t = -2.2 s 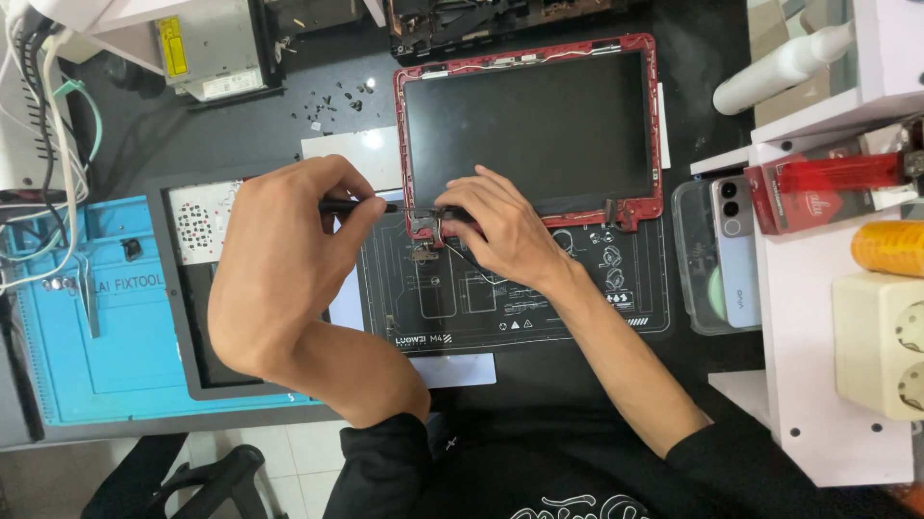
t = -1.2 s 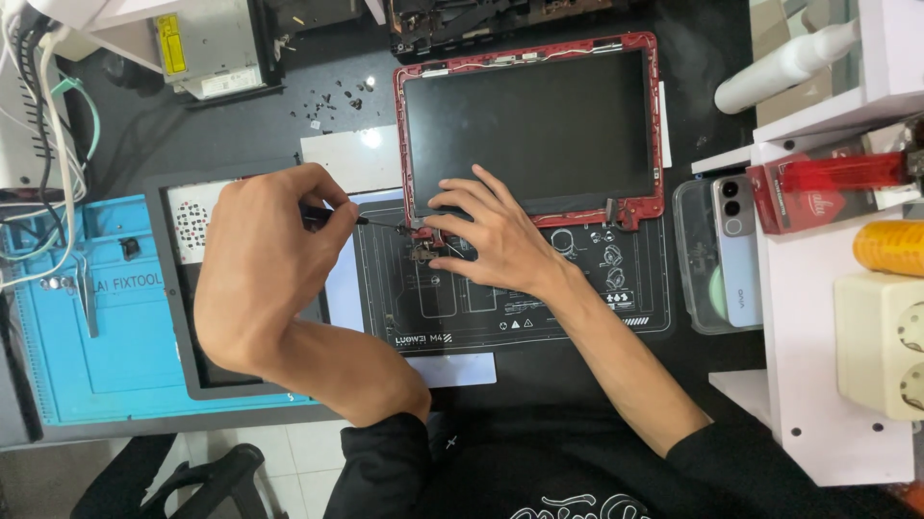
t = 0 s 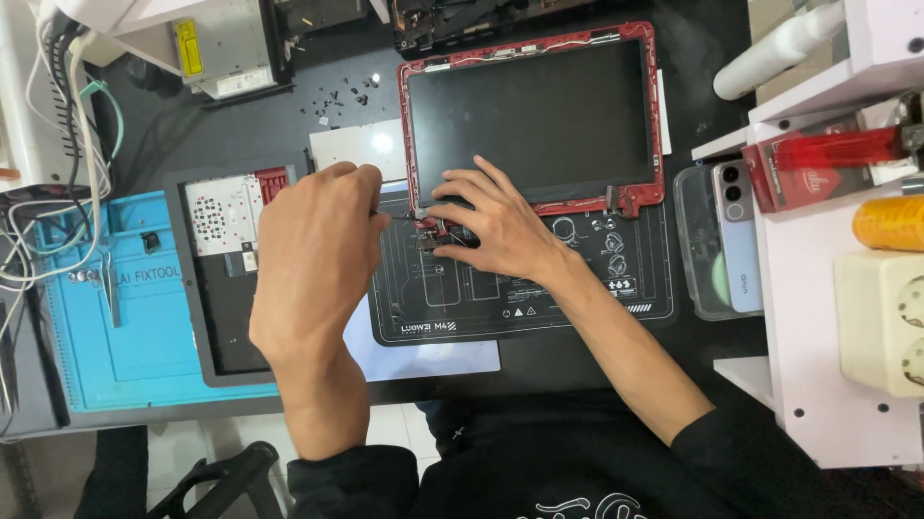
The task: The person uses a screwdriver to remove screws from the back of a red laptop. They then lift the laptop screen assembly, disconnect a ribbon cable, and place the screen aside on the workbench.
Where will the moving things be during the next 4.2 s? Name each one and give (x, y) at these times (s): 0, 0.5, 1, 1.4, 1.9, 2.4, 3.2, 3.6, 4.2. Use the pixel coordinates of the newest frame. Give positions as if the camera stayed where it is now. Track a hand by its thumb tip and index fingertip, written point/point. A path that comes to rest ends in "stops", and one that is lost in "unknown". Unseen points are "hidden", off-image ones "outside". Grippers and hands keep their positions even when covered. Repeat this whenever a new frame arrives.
left hand: (383, 219)/(364, 211) (388, 216)/(366, 213) (391, 210)/(358, 212) (372, 226)/(376, 210) (381, 233)/(364, 212) (381, 219)/(355, 212) (380, 216)/(346, 222) (373, 232)/(353, 208) (364, 239)/(350, 215)

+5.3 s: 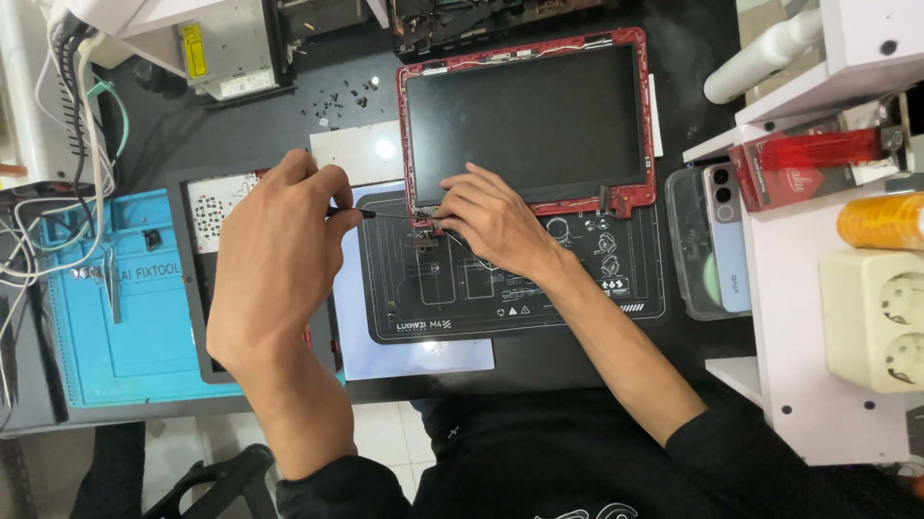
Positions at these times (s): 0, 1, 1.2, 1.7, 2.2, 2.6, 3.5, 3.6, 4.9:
black-handled screwdriver: (364, 215) (373, 212) (353, 199) (350, 199) (354, 191) (366, 180) (392, 178) (396, 179) (386, 184)
left hand: (353, 213)/(339, 204) (363, 206)/(343, 208) (343, 197)/(324, 200) (337, 196)/(320, 198) (345, 189)/(331, 188) (345, 176)/(354, 166) (367, 170)/(387, 150) (370, 173)/(391, 151) (379, 174)/(360, 175)
right hand: (444, 225)/(443, 214) (442, 219)/(439, 209) (437, 223)/(432, 190) (435, 262)/(431, 214) stops

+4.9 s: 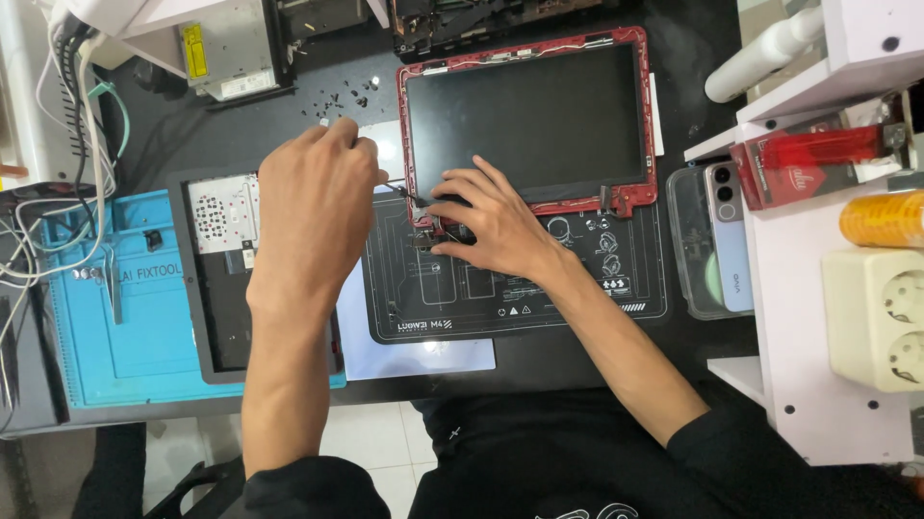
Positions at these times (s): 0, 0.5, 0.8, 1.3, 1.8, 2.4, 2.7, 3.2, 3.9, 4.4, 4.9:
black-handled screwdriver: (385, 183) (367, 184) (374, 182) (374, 182) (374, 183) (368, 191) (362, 191) (378, 190) stops
left hand: (379, 173)/(359, 174) (354, 184)/(346, 173) (359, 170)/(345, 173) (363, 179)/(348, 160) (366, 173)/(344, 163) (356, 191)/(340, 186) (332, 191)/(337, 175) (371, 186)/(351, 187) (365, 185)/(341, 187) (368, 192)/(344, 189) (368, 184)/(342, 180)

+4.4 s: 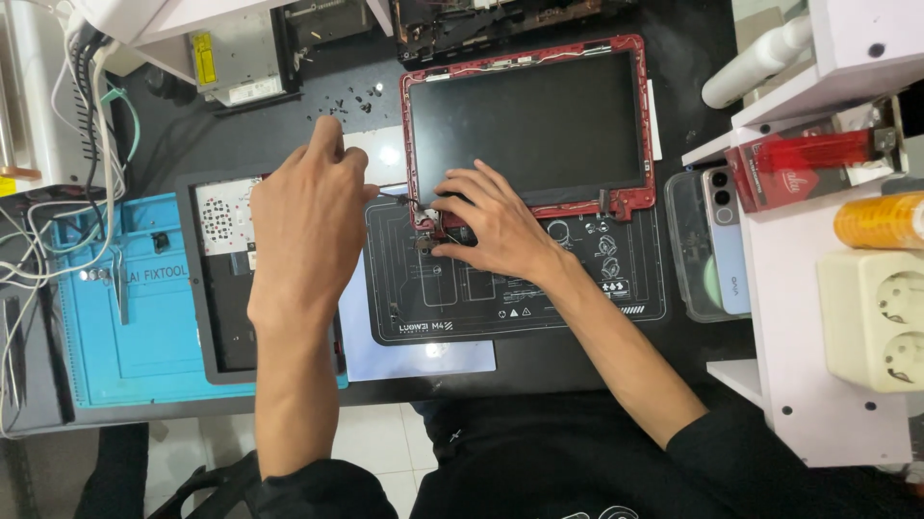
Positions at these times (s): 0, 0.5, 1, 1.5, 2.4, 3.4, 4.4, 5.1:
black-handled screwdriver: (378, 193) (377, 187) (377, 184) (378, 184) (406, 159) (404, 151) (362, 149) (381, 225)
metal laptop hinge: (430, 234) (430, 234) (430, 234) (430, 234) (430, 234) (430, 234) (438, 218) (494, 178)
left hand: (371, 190)/(349, 186) (371, 183)/(346, 178) (349, 180)/(352, 165) (379, 170)/(351, 171) (386, 154)/(373, 149) (368, 154)/(366, 165) (349, 177)/(344, 187) (383, 240)/(370, 259)
right hand: (437, 259)/(434, 209) (438, 260)/(434, 208) (437, 257)/(435, 212) (438, 256)/(436, 217) (487, 170)/(479, 159) (463, 201)/(470, 182) (447, 223)/(449, 214) (503, 154)/(500, 141)

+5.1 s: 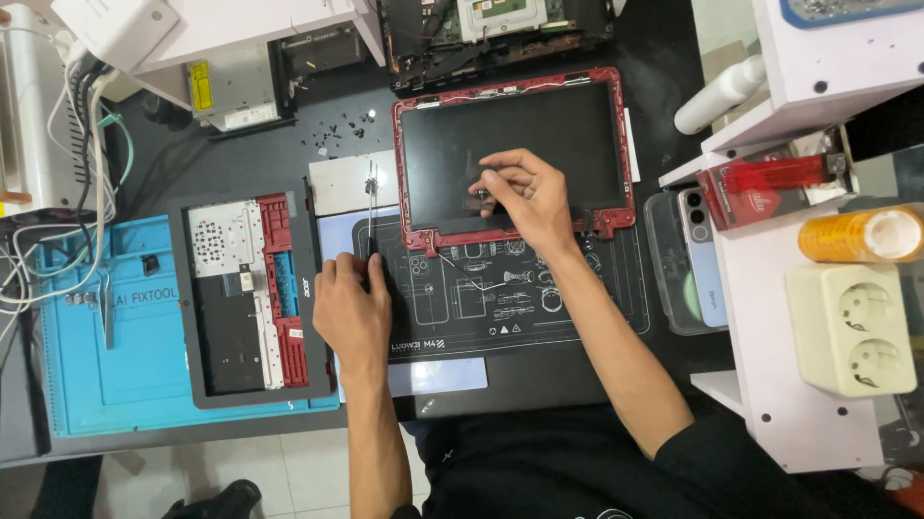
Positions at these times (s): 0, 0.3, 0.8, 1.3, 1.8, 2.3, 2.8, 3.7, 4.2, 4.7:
metal laptop hinge: (479, 198) (483, 188) (500, 156) (497, 147) (502, 145) (508, 145) (510, 146) (530, 136) (526, 131) (510, 134)
left hand: (375, 255)/(362, 274) (384, 224)/(371, 231) (495, 144)/(492, 141) (490, 138)/(484, 128) (496, 143)/(486, 133) (500, 140)/(498, 135) (498, 140)/(494, 139) (506, 159)/(521, 142) (528, 161)/(526, 140) (507, 147)/(498, 124)
right hand: (488, 175)/(485, 163) (490, 171)/(484, 157) (511, 156)/(510, 148) (506, 153)/(506, 179) (516, 152)/(514, 186) (525, 146)/(520, 180) (520, 148)/(519, 185) (525, 144)/(511, 162) (532, 137)/(522, 162) (518, 144)/(511, 160)

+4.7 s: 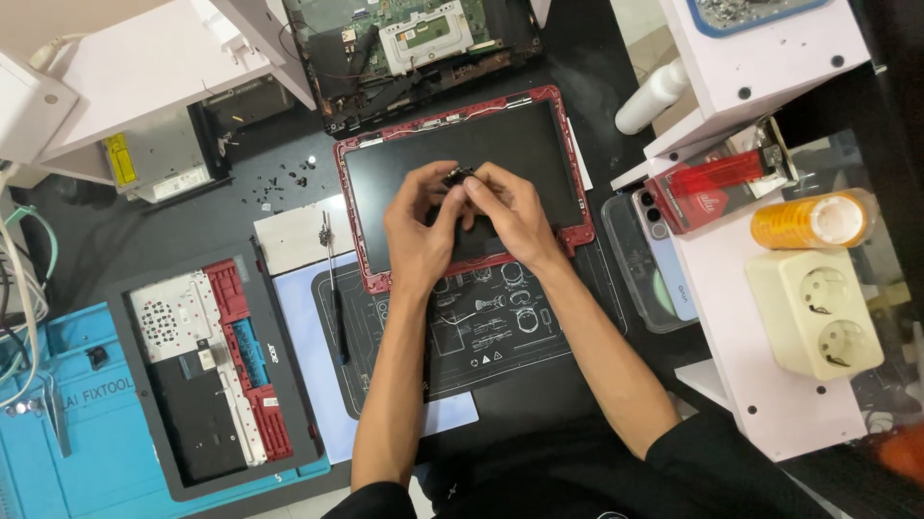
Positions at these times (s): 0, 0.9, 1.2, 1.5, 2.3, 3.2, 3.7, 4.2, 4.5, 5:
metal laptop hinge: (459, 179) (455, 193) (458, 186) (441, 177) (338, 119) stops
left hand: (460, 189)/(446, 167) (452, 189)/(442, 169) (451, 183)/(451, 187) (395, 175)/(411, 177) (333, 181)/(340, 171) (351, 184)/(338, 164) (355, 181)/(336, 163) (333, 184)/(313, 167) (326, 184)/(307, 168) (309, 194)/(308, 178)
right hand: (470, 184)/(466, 199) (463, 192)/(467, 194) (467, 183)/(469, 191) (451, 182)/(453, 185) (348, 102)/(349, 102) (578, 116)/(573, 114) (612, 112)/(593, 95) (650, 110)/(609, 91) (652, 108)/(612, 93) (595, 117)/(593, 98)

